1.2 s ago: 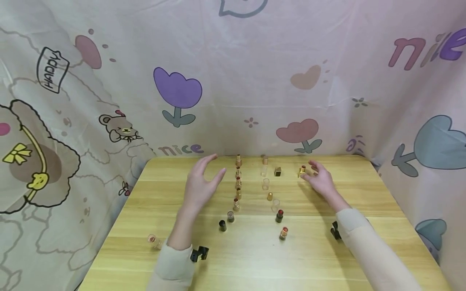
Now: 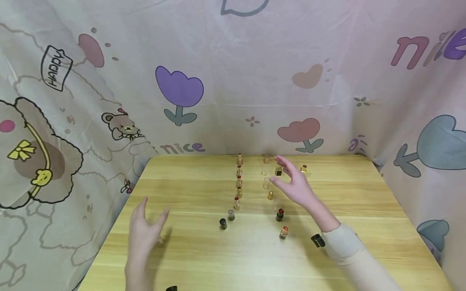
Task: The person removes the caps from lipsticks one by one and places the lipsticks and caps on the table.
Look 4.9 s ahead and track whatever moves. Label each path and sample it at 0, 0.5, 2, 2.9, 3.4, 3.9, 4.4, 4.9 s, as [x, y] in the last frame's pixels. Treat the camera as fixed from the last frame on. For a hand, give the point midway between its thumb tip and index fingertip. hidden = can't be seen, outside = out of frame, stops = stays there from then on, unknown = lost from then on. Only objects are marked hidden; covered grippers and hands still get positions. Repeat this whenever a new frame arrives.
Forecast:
silver lipstick with red tip: hidden [161, 240] [212, 205] [233, 204] [234, 201] [237, 201] [258, 202] [278, 222]
clear lipstick cap: hidden hidden [202, 206] [222, 202] [222, 197] [198, 191] [205, 209] [215, 233]
left hand: [150, 205] [152, 226] [203, 200] [218, 196] [218, 193] [195, 189] [208, 210] [218, 236]
right hand: [270, 167] [248, 177] [224, 202] [225, 206] [226, 204] [236, 206] [257, 208] [275, 228]

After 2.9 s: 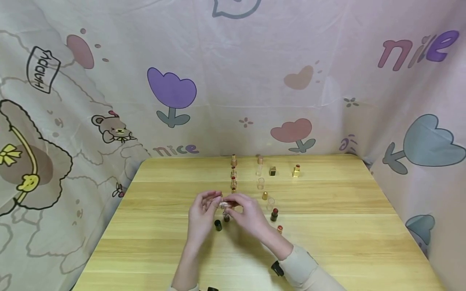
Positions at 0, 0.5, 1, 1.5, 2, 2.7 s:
silver lipstick with red tip: [227, 205] [228, 202] [231, 201] [253, 202] [273, 221] hidden
clear lipstick cap: [216, 203] [216, 198] [192, 193] [200, 210] [211, 233] hidden
left hand: [213, 197] [212, 195] [189, 190] [202, 212] [213, 237] unknown
right hand: [220, 207] [220, 205] [230, 207] [252, 208] [269, 228] unknown

